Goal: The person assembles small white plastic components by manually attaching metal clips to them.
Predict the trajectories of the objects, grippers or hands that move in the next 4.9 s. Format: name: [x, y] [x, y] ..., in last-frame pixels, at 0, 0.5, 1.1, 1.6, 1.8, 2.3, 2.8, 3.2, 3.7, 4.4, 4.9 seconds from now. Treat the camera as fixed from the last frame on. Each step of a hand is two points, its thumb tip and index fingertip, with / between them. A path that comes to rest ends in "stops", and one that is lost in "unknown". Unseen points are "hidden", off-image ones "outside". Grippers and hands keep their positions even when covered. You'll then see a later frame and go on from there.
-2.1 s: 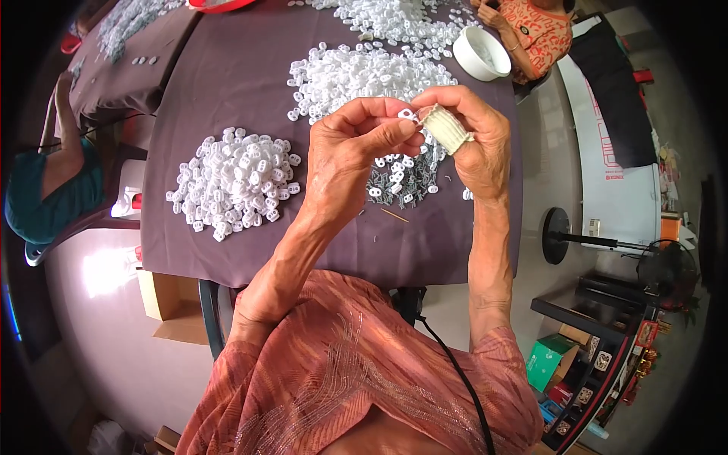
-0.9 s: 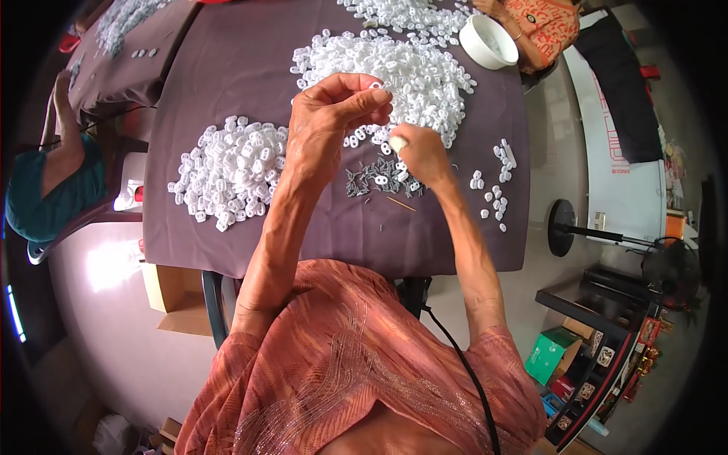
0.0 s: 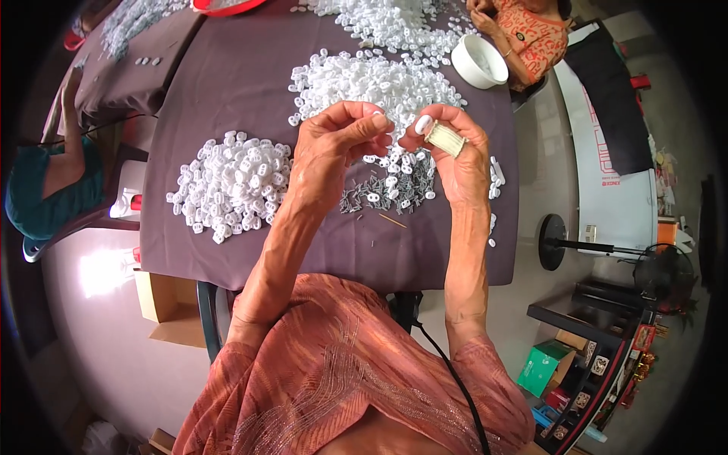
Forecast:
white plastic two-hole insert: [379, 115] [392, 121] [389, 122] [387, 123] [385, 121] [388, 117] [396, 122] [400, 124] [399, 122] [395, 118] [382, 109]
white plastic oval housing: [423, 124] [415, 128] [414, 125] [410, 128] [409, 129] [421, 116] [430, 108] [427, 108] [417, 103] [416, 118] [401, 110]
left hand: [381, 115]/[380, 117] [397, 123]/[394, 122] unknown
right hand: [432, 125]/[423, 113] [430, 143]/[424, 132] [432, 150]/[413, 123] [422, 142]/[417, 110] [422, 137]/[421, 112] [436, 123]/[428, 112] [447, 119]/[435, 96] [445, 118]/[431, 94] [440, 108]/[426, 89] [431, 126]/[420, 105] [419, 124]/[409, 104]

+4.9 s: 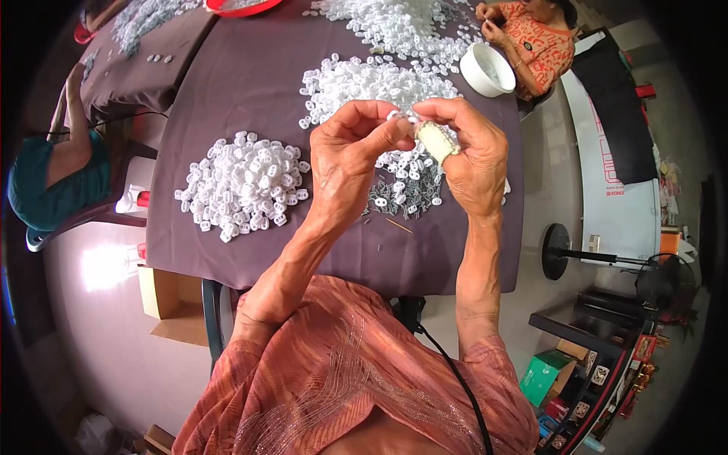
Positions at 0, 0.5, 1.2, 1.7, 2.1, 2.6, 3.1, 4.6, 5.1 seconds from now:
white plastic two-hole insert: [395, 116] [395, 114] [420, 118] [418, 121] [418, 124] [413, 123] [415, 123] [419, 128] [419, 130]
white plastic oval housing: [413, 117] [435, 114] [443, 105] [439, 107] [437, 109] [436, 109] [433, 114] [427, 121] [425, 125]
left hand: [401, 124]/[398, 116] [402, 123]/[399, 116] [426, 129]/[425, 128] [424, 130]/[426, 129] [425, 134]/[424, 130] [426, 129]/[427, 128] [426, 130]/[426, 128] [414, 128]/[420, 125] [413, 130]/[419, 126]
right hand: [430, 132]/[421, 111] [447, 126]/[437, 114] [460, 112]/[449, 106] [458, 115]/[447, 108] [454, 116]/[445, 110] [454, 117]/[445, 109] [448, 123]/[439, 111] [444, 137]/[434, 113] [443, 138]/[429, 115]

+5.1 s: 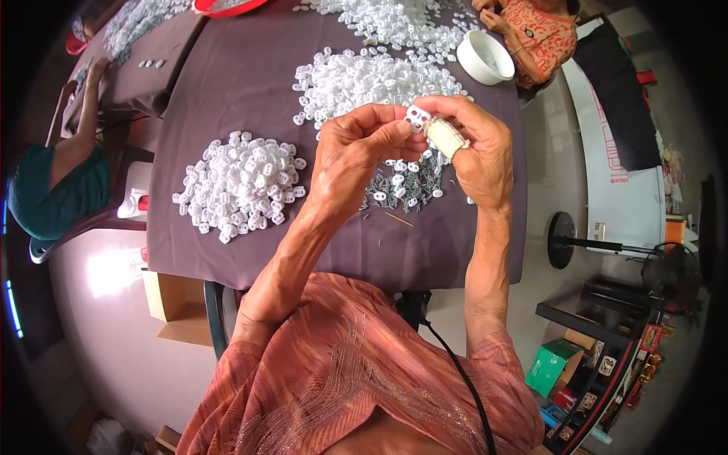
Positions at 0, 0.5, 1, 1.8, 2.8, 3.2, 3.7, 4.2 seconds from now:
white plastic two-hole insert: [413, 121] [408, 120] [410, 122] hidden hidden hidden [416, 135] hidden
white plastic oval housing: [419, 115] [415, 116] [417, 122] [415, 121] [420, 130] [423, 133] [422, 135] hidden
left hand: [406, 121]/[414, 117] [401, 112]/[408, 123] [404, 111]/[411, 123] [402, 113]/[408, 123] [406, 118]/[414, 127] [408, 121]/[416, 129] [406, 125]/[414, 134] [255, 149]/[258, 148]
right hand: [438, 128]/[423, 104] [420, 137]/[418, 100] [420, 142]/[418, 109] [419, 141]/[420, 110] [423, 142]/[424, 116] [426, 143]/[425, 118] [423, 147]/[424, 121] [405, 160]/[397, 153]

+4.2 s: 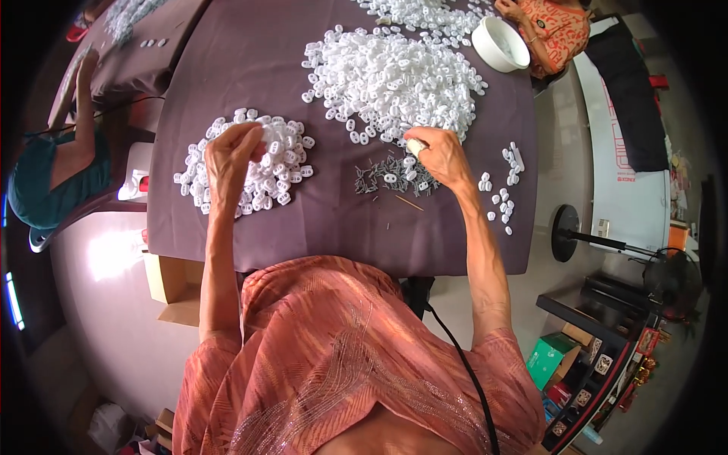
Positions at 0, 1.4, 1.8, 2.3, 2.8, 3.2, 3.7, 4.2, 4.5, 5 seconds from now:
white plastic two-hole insert: hidden hidden hidden hidden hidden [407, 127] [406, 123] [416, 118] [425, 122] [425, 124]
left hand: [260, 127]/[262, 127] [386, 162]/[383, 158] [378, 155]/[377, 142] [353, 144]/[360, 135] [368, 158]/[366, 151] [398, 130]/[402, 128] [397, 123]/[404, 118] [411, 121]/[421, 118] [420, 127]/[428, 120] [424, 128]/[430, 125]
right hand: [416, 143]/[407, 135] [409, 176]/[406, 167] [415, 174]/[411, 165] [419, 178]/[413, 167] [414, 168]/[409, 162] [449, 147]/[432, 126] [424, 149]/[419, 134] [470, 139]/[449, 114] [463, 137]/[449, 115] [450, 132]/[450, 118]

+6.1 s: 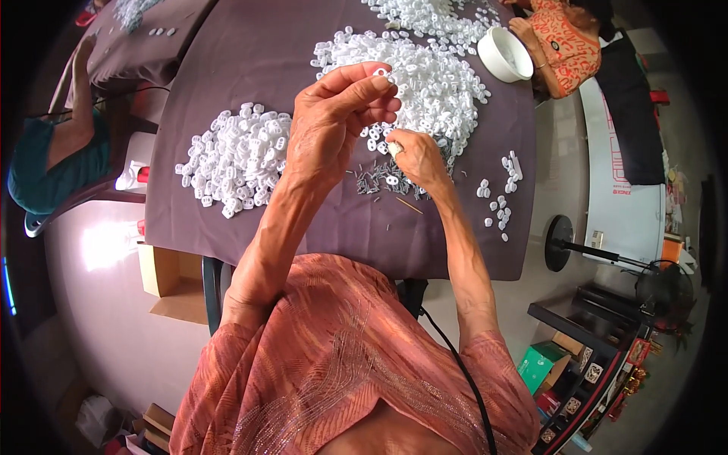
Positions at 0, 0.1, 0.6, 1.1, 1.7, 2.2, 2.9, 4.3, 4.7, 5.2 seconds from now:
white plastic two-hole insert: [381, 75] [376, 73] [361, 80] [418, 80] [429, 77] [421, 80] [434, 89] [445, 92] stops
white plastic oval housing: hidden hidden [388, 125] [437, 101] [469, 91] [448, 85] [463, 76] [463, 85] [459, 86] [454, 85]
left hand: [375, 77]/[384, 72] [371, 74]/[381, 71] [361, 82]/[366, 82] [416, 84]/[416, 80] [430, 82]/[431, 76] [422, 88]/[424, 81] [436, 96]/[435, 89] [451, 102]/[452, 97] stops
right hand: [397, 146]/[389, 138] [389, 148]/[382, 140] [398, 132]/[390, 127] [453, 111]/[442, 98] [480, 102]/[469, 75] [456, 98]/[454, 68] [474, 89]/[463, 60] [480, 98]/[468, 66] [476, 102]/[463, 69] [475, 107]/[460, 73]

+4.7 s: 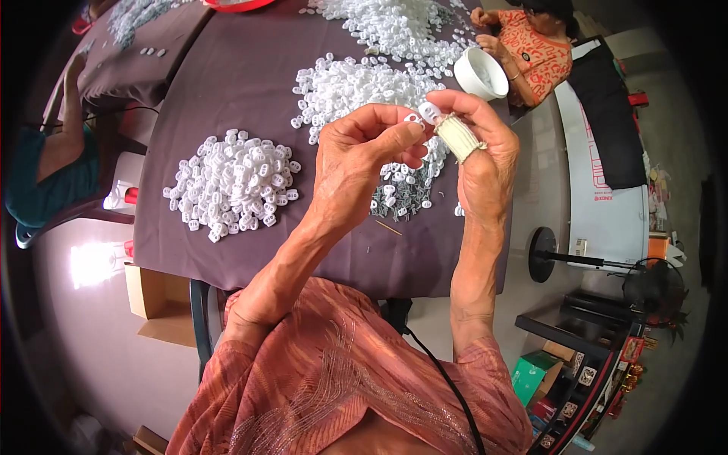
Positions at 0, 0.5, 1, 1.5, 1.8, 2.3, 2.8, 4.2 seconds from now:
white plastic oval housing: [430, 111] [425, 111] [423, 115] [424, 118] [423, 124] [418, 126] [417, 125] [419, 134]
left hand: [415, 127]/[419, 124] [418, 126]/[419, 121] [412, 121]/[415, 122] [405, 114]/[415, 127] [398, 107]/[411, 123] [406, 117]/[407, 127] [408, 116]/[410, 124] [408, 125]/[413, 134]
right hand: [446, 126]/[434, 95] [446, 131]/[431, 99] [439, 137]/[427, 106] [426, 138]/[427, 104] [424, 142]/[427, 109] [418, 145]/[424, 112] [414, 141]/[422, 112] [417, 149]/[426, 125]

